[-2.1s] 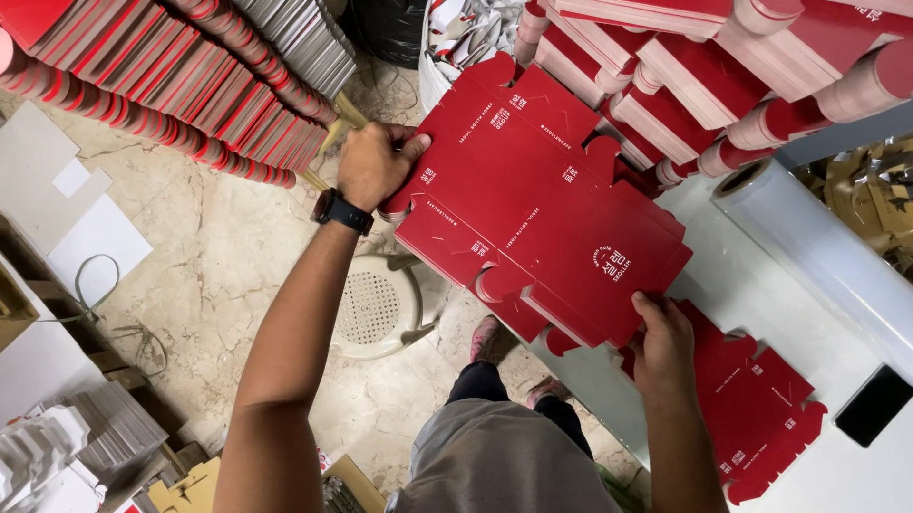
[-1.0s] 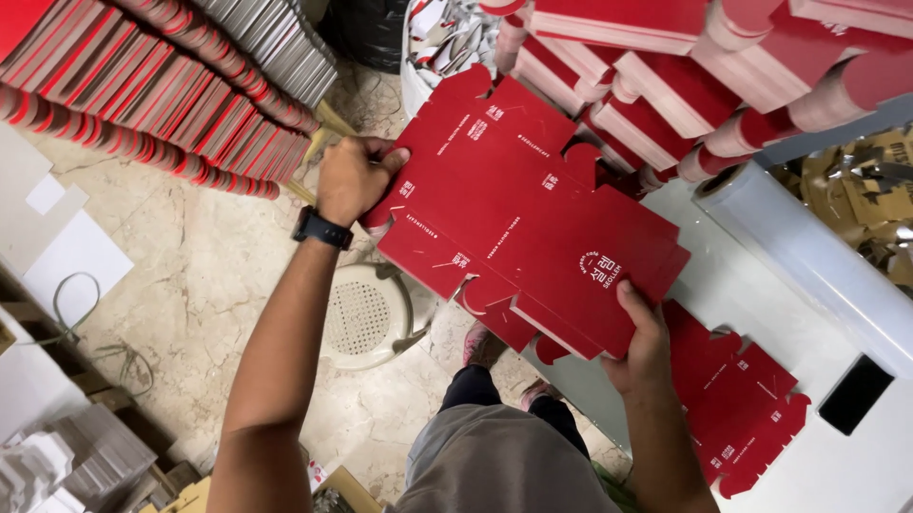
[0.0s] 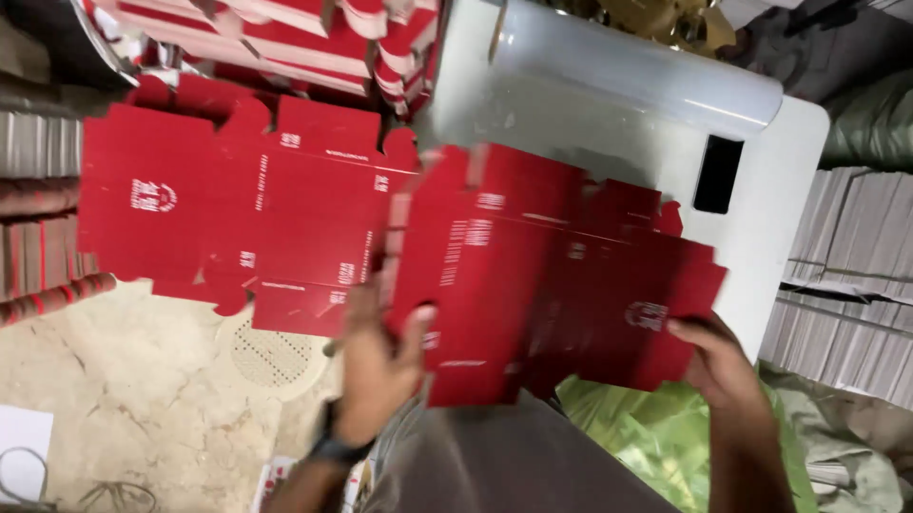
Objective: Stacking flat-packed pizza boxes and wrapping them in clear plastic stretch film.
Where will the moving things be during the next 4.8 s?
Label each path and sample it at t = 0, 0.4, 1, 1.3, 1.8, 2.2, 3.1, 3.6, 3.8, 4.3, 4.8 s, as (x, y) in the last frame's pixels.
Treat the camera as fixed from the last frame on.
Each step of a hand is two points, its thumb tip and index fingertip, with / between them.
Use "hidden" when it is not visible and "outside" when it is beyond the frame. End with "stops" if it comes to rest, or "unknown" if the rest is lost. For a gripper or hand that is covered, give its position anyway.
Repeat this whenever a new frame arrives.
bundle of red flat box blanks: (542, 278) (610, 282) (581, 250) (576, 254) (575, 256) (579, 257) (590, 251) (578, 251) (581, 250) (591, 252) (579, 250)
left hand: (421, 306)/(398, 266) (540, 275)/(520, 262) (516, 240)/(488, 234) (515, 243)/(496, 231) (518, 242)/(491, 224) (516, 244)/(502, 238) (528, 236)/(492, 231) (546, 325)/(540, 320) (545, 323)/(542, 320) (487, 340)/(481, 333) (108, 314)/(87, 304)
right hand: (670, 323)/(659, 296) (693, 306)/(693, 306) (659, 245)/(660, 257) (659, 243)/(655, 256) (691, 256)/(701, 261) (664, 264)/(669, 268) (677, 254)/(696, 251) (566, 180)/(559, 163) (568, 184)/(559, 166) (558, 178)/(558, 154) (387, 162)/(413, 163)

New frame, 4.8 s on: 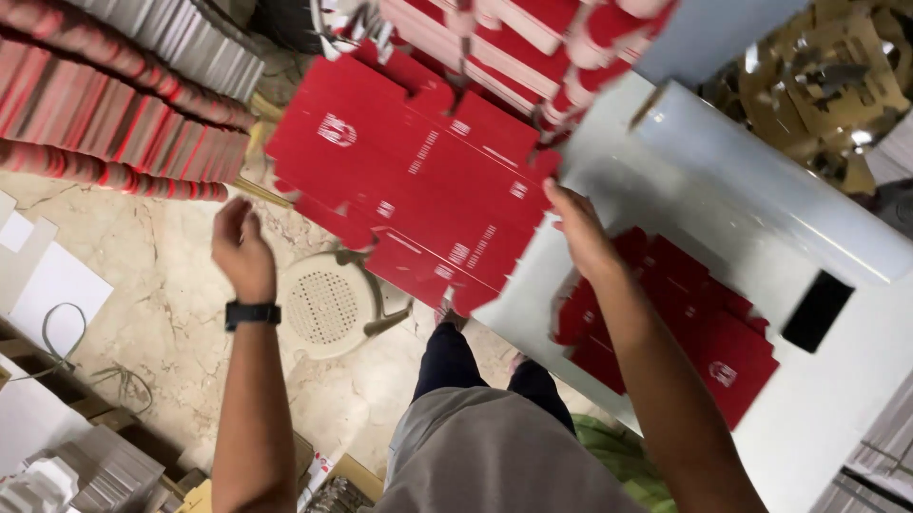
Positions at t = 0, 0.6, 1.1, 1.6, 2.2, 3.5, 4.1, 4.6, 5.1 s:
bundle of red flat box blanks: (414, 178) (415, 180) (413, 181) (400, 190) (369, 232) (681, 346) (674, 345) (664, 341) (672, 341)
left hand: (254, 213)/(243, 199) (302, 128)/(306, 126) (307, 146)/(306, 132) (300, 138)/(300, 130) (274, 142)/(288, 157) (604, 298)/(577, 281) (604, 301)/(584, 284) (597, 299)/(577, 288) (622, 304)/(596, 293)
right hand: (546, 175)/(553, 187) (515, 166)/(537, 178) (500, 171)/(525, 175) (466, 212)/(505, 195) (453, 264)/(494, 232) (780, 373)/(794, 348) (783, 373)/(793, 349) (790, 382)/(778, 389) (767, 386)/(760, 388)

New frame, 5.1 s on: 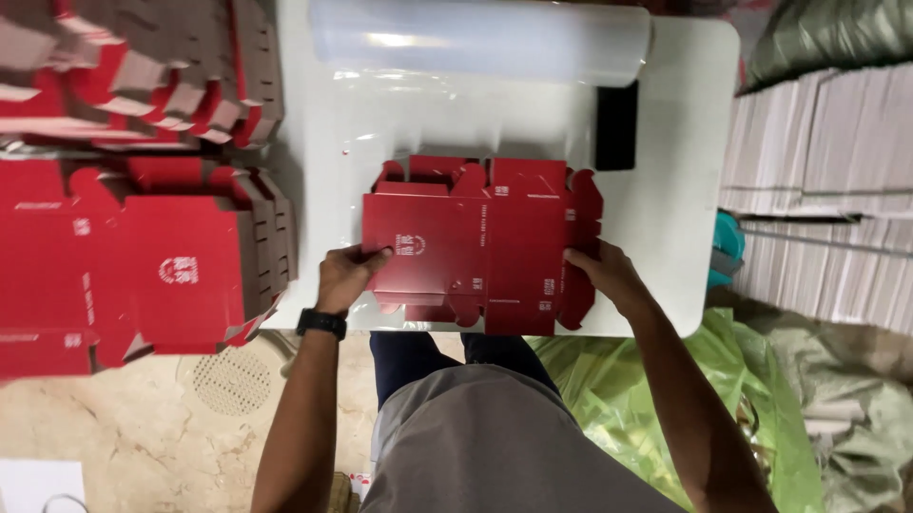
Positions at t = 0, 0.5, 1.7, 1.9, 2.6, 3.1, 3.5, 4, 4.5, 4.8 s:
bundle of red flat box blanks: (482, 245) (505, 228) (505, 228) (505, 228) (505, 228) hidden hidden hidden hidden hidden
bundle of red flat box blanks: (78, 266) (78, 266) (117, 291) (135, 292) (411, 295) (491, 252) stops
left hand: (395, 250)/(382, 248) (304, 331)/(306, 324) (41, 400)/(76, 384) outside/(55, 360) (285, 340)/(277, 329) (388, 272)/(377, 294) (379, 255)/(354, 252) (394, 259)/(379, 246) (390, 260)/(378, 248) (390, 259)/(380, 254)
right hand: (550, 251)/(570, 244) (387, 245)/(386, 218) (207, 282)/(241, 256) (211, 258)/(279, 239) (531, 297)/(531, 297) (591, 250)/(595, 273) (595, 244)/(596, 267) (588, 248)/(592, 261) (588, 255)/(603, 256) (587, 258)/(603, 255)

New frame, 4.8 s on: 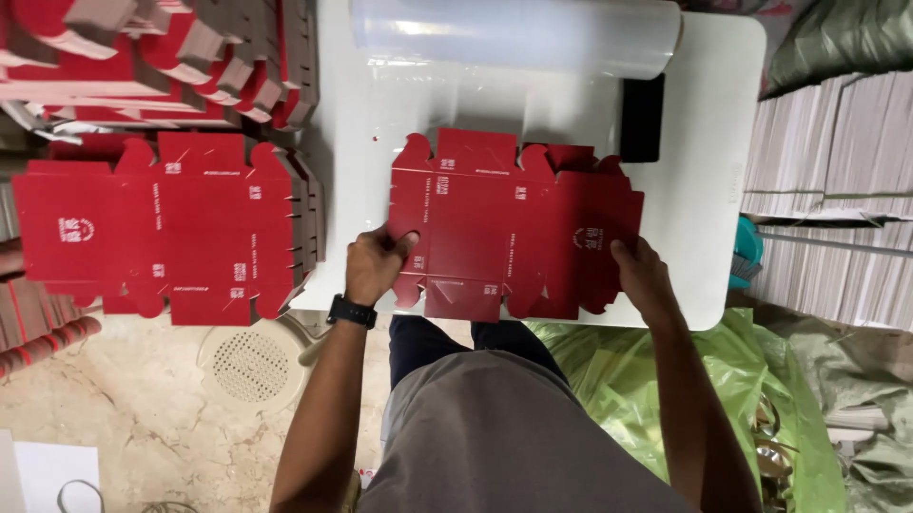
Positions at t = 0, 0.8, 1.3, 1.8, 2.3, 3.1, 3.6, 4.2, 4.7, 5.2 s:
bundle of red flat box blanks: (157, 228) (157, 228) (157, 250) (147, 268) (258, 260) (194, 277) (293, 329) (519, 309) (523, 239) (521, 238)
left hand: (417, 237)/(405, 233) (35, 299)/(15, 294) (43, 235)/(62, 239) outside/(17, 253) (148, 219)/(137, 224) (50, 219)/(85, 213) (176, 249)/(211, 216) (385, 268)/(385, 266) (431, 193)/(406, 225) (404, 211)/(379, 214)
right hand: (612, 239)/(626, 239) (214, 169)/(273, 170) (167, 236)/(233, 201) (170, 238)/(230, 194) (273, 237)/(330, 204) (205, 290)/(266, 214) (238, 437)/(294, 335) (640, 265)/(659, 229) (617, 199)/(629, 176) (615, 194)/(624, 165)

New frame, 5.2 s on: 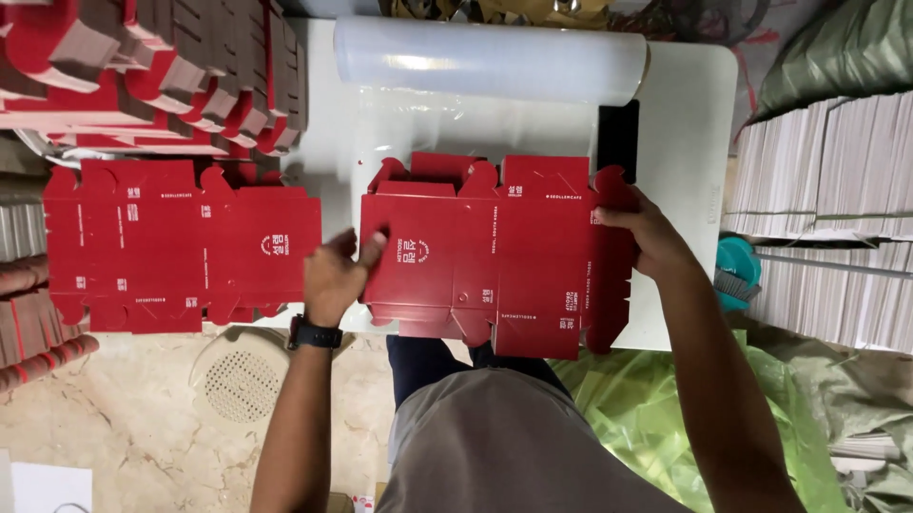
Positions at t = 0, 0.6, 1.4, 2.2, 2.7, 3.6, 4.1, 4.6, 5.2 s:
bundle of red flat box blanks: (495, 256) (493, 252) (492, 255) (484, 261) (486, 257) (467, 271) (421, 278) stops
left hand: (380, 229)/(359, 233) (390, 244)/(374, 254) (375, 207)/(370, 217) (346, 181)/(377, 190) (351, 194)/(389, 198) (354, 201)/(374, 181) (326, 208)/(351, 192) outside outside
right hand: (583, 213)/(595, 186) (584, 265)/(601, 264) (604, 236)/(605, 237) (650, 195)/(614, 171) (637, 237)/(600, 227) (639, 241)/(614, 224) (677, 224)/(684, 199) (279, 163)/(269, 115) (218, 167)/(241, 121)

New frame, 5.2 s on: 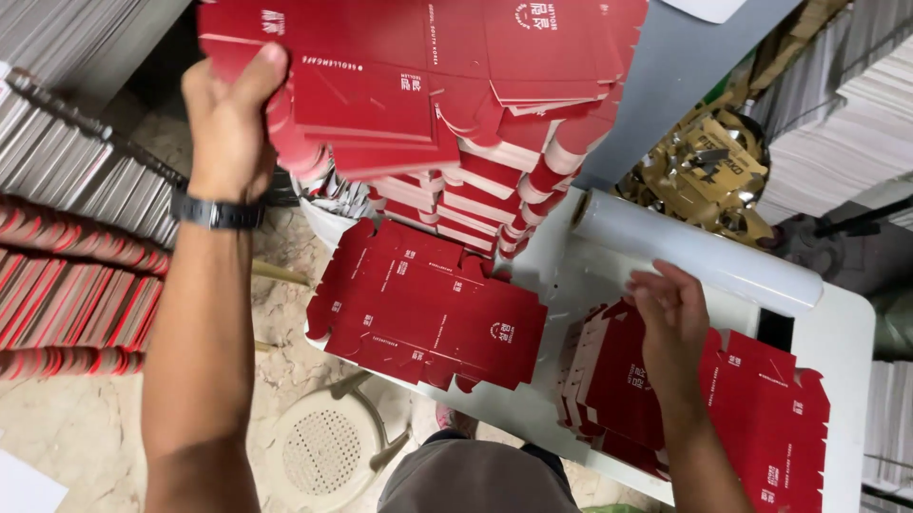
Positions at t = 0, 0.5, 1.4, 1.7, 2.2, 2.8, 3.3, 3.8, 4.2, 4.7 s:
bundle of red flat box blanks: (421, 57) (373, 277) (429, 298) (434, 320) (428, 307) (437, 319) (464, 319) (728, 445) (706, 412) (705, 411)
left hand: (280, 56)/(279, 46) (129, 431)/(89, 348) (349, 335)/(327, 319) (350, 347)/(294, 309) (337, 331)/(298, 310) (336, 337)/(306, 318) (371, 363)/(346, 347) (636, 441)/(621, 409) (629, 411)/(605, 379) (626, 392)/(605, 364)
right hand: (646, 289)/(658, 264) (712, 279)/(653, 241) (512, 314)/(564, 273) (516, 323)/(564, 283) (542, 315)/(561, 283) (547, 317)/(564, 293) (630, 350)/(623, 357) (889, 494)/(885, 501) (849, 441)/(844, 443) (856, 421)/(846, 423)

